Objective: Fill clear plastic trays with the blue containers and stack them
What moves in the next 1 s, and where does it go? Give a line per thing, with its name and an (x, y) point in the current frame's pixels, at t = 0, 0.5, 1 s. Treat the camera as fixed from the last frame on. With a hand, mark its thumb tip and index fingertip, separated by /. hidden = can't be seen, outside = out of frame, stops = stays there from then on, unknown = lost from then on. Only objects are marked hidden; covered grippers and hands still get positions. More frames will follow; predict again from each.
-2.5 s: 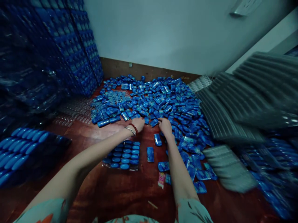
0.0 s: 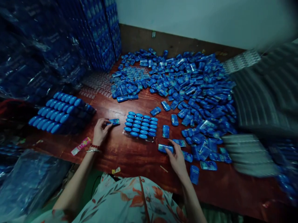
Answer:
blue container: (114, 122) (108, 129) (125, 135)
blue container: (165, 149) (153, 141) (151, 140)
left hand: (112, 124)/(110, 122) (108, 132)/(101, 127) (122, 140)/(128, 134)
right hand: (168, 147)/(168, 141) (158, 144)/(153, 139) (159, 144)/(150, 139)

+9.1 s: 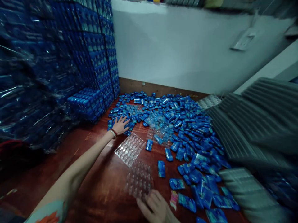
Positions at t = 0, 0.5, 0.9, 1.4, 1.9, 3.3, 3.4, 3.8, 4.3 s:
clear plastic tray: (139, 179) (143, 180) (143, 180) (143, 180) (143, 180) (144, 175) (142, 175) (142, 181) (141, 183)
clear plastic tray: (130, 149) (130, 149) (130, 149) (130, 149) (139, 141) (123, 123) stops
blue container: hidden hidden hidden hidden hidden hidden hidden (124, 179) (131, 165)
left hand: (129, 127)/(130, 120) (124, 124)/(125, 118) (116, 154)/(116, 146) (128, 155)/(127, 148) (137, 153)/(137, 146) (130, 181)/(128, 173) (133, 191)/(132, 175) (123, 188)/(127, 176) (130, 163)/(128, 159)
right hand: (147, 206)/(136, 199) (172, 149)/(174, 143) (166, 163)/(165, 155) (153, 152)/(153, 147) (169, 127)/(171, 125) (154, 197)/(142, 183) (149, 196)/(139, 182) (156, 173)/(151, 170) (152, 158)/(152, 148)

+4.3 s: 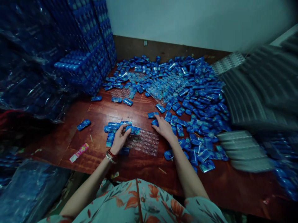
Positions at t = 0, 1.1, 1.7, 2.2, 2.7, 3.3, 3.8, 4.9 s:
blue container: (133, 130) (135, 127) (140, 127) (143, 129) (144, 130) (141, 132) stops
blue container: (155, 123) (157, 137) (151, 135) (150, 134) (150, 131) (149, 133) stops
blue container: hidden hidden hidden hidden hidden hidden (122, 121) (140, 135)
blue container: (153, 115) (153, 115) (153, 115) (153, 115) (153, 115) (153, 115) (158, 114) (148, 135)
left hand: (132, 129)/(130, 126) (134, 132)/(134, 126) (135, 131)/(139, 127) (137, 133)/(142, 130) (140, 133)/(144, 132) (139, 132)/(141, 120) (121, 122)/(122, 121) (139, 140)/(146, 134)
right hand: (153, 125)/(154, 116) (159, 141)/(160, 137) (155, 143)/(151, 136) (154, 142)/(150, 135) (156, 136)/(150, 131) (149, 137)/(147, 126) (158, 117)/(158, 113) (148, 140)/(143, 135)

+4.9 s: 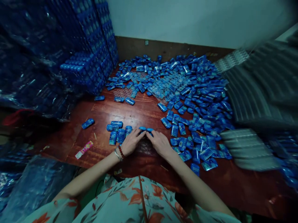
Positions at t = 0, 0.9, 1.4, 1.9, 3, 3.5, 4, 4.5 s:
blue container: hidden (135, 133) (142, 135) stops
blue container: (175, 142) (163, 137) (149, 138) stops
blue container: hidden (128, 128) (128, 128) (128, 130) (140, 142) (140, 141) (139, 138) (139, 138)
blue container: hidden hidden (175, 140) (173, 134) (152, 143) (147, 142) (146, 139) (146, 139)
blue container: hidden (118, 131) (118, 131) (118, 131) (118, 131) (118, 131) (117, 130) (124, 138)
left hand: (141, 137)/(147, 132) (135, 139)/(136, 135) (142, 143)/(146, 141) (129, 130)/(128, 121) (136, 146)/(141, 144) (132, 145)/(141, 139) (119, 132)/(117, 126) (124, 140)/(123, 137)
right hand: (150, 138)/(144, 133) (165, 140)/(167, 135) (152, 143)/(146, 140) (172, 135)/(166, 127) (158, 148)/(152, 141) (150, 146)/(146, 144) (173, 143)/(168, 135) (170, 142)/(170, 139)

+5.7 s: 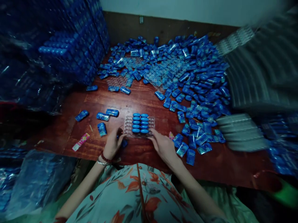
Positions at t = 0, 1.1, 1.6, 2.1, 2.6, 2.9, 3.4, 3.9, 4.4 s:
blue container: (124, 143) (123, 141) (125, 143) (135, 136) stops
blue container: hidden (161, 142) (159, 142) (144, 137) stops
blue container: (103, 116) (103, 116) (103, 116) (103, 116) (103, 116) (101, 117) (101, 113) (86, 121) (112, 125)
blue container: (102, 129) (102, 129) (102, 129) (102, 129) (102, 129) (102, 129) (102, 129) (99, 132) (159, 116)
left hand: (125, 133)/(123, 127) (123, 140)/(124, 134) (120, 146)/(123, 140) (130, 142)/(136, 137) (135, 142)/(140, 135) (106, 121)/(100, 114) (100, 116)/(97, 116) (84, 124)/(82, 118) (109, 128)/(111, 123)
right hand: (152, 137)/(150, 130) (159, 143)/(157, 137) (158, 143)/(160, 138) (151, 142)/(142, 138) (148, 141)/(142, 135) (171, 127)/(169, 123) (124, 116)/(118, 114) (97, 135)/(95, 128) (161, 116)/(161, 112)

